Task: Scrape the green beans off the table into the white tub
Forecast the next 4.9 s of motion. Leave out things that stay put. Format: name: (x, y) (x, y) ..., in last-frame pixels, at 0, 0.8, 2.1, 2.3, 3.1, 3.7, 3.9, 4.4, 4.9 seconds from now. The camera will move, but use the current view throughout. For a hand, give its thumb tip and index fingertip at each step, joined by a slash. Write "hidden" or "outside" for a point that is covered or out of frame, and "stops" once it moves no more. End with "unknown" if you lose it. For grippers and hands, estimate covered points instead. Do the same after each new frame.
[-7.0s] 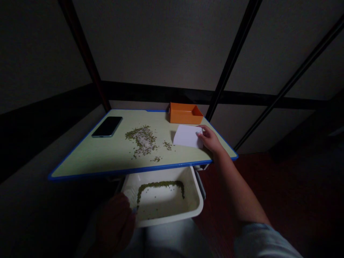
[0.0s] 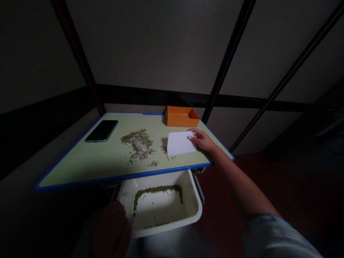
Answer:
white plastic scraper: (181, 143) (180, 145) (174, 153) (181, 145) (193, 152) (186, 147) (191, 145) (181, 152) (175, 154)
right hand: (188, 138)/(187, 134) (187, 140)/(187, 135) (182, 148)/(182, 144) (191, 141)/(190, 137) (198, 143)/(196, 139) (195, 140)/(194, 137) (200, 140)/(201, 137) (191, 146)/(189, 143) (184, 148)/(183, 145)

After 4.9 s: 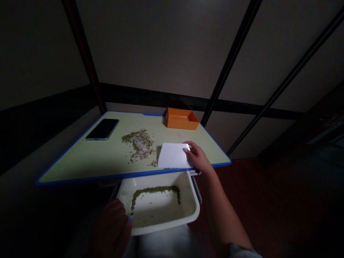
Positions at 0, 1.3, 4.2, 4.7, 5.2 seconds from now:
white plastic scraper: (174, 156) (184, 146) (173, 163) (172, 161) (172, 156)
right hand: (184, 150)/(182, 146) (197, 143)/(198, 144) (187, 176)/(176, 165) (187, 175)/(175, 164) (186, 169)/(174, 158)

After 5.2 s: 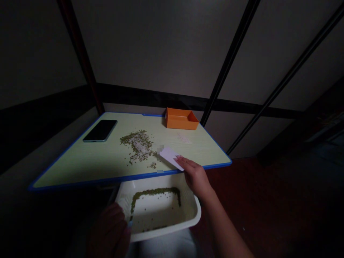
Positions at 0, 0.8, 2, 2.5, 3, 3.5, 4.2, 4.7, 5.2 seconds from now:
white plastic scraper: (172, 157) (178, 144) (169, 138) (172, 139) (184, 141) (183, 142) (183, 144) (181, 145) (179, 150)
right hand: (186, 170)/(174, 160) (186, 154)/(178, 144) (175, 133)/(177, 130) (180, 134)/(178, 128) (190, 137)/(190, 131) (188, 137)/(188, 132) (189, 137)/(188, 132) (186, 140)/(186, 135) (183, 146)/(184, 140)

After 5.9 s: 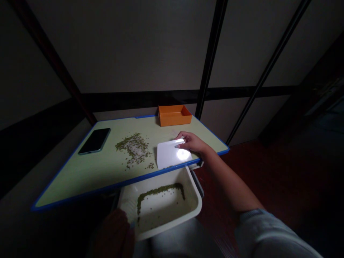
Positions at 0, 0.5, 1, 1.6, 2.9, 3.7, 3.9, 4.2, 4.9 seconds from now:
white plastic scraper: (173, 153) (174, 154) (177, 135) (174, 141) (181, 145) (182, 140) (188, 135) (183, 139) (182, 142)
left hand: (129, 227)/(132, 227) (130, 227)/(133, 228) (129, 226)/(132, 227) (129, 226)/(134, 231) (128, 226)/(133, 235) (129, 225)/(133, 234) (129, 226)/(134, 233) stops
right hand: (177, 148)/(178, 141) (178, 148)/(176, 141) (185, 133)/(188, 132) (180, 137)/(185, 139) (188, 138)/(190, 139) (188, 135)/(192, 138) (196, 131)/(198, 133) (191, 134)/(193, 135) (190, 136)/(191, 137)

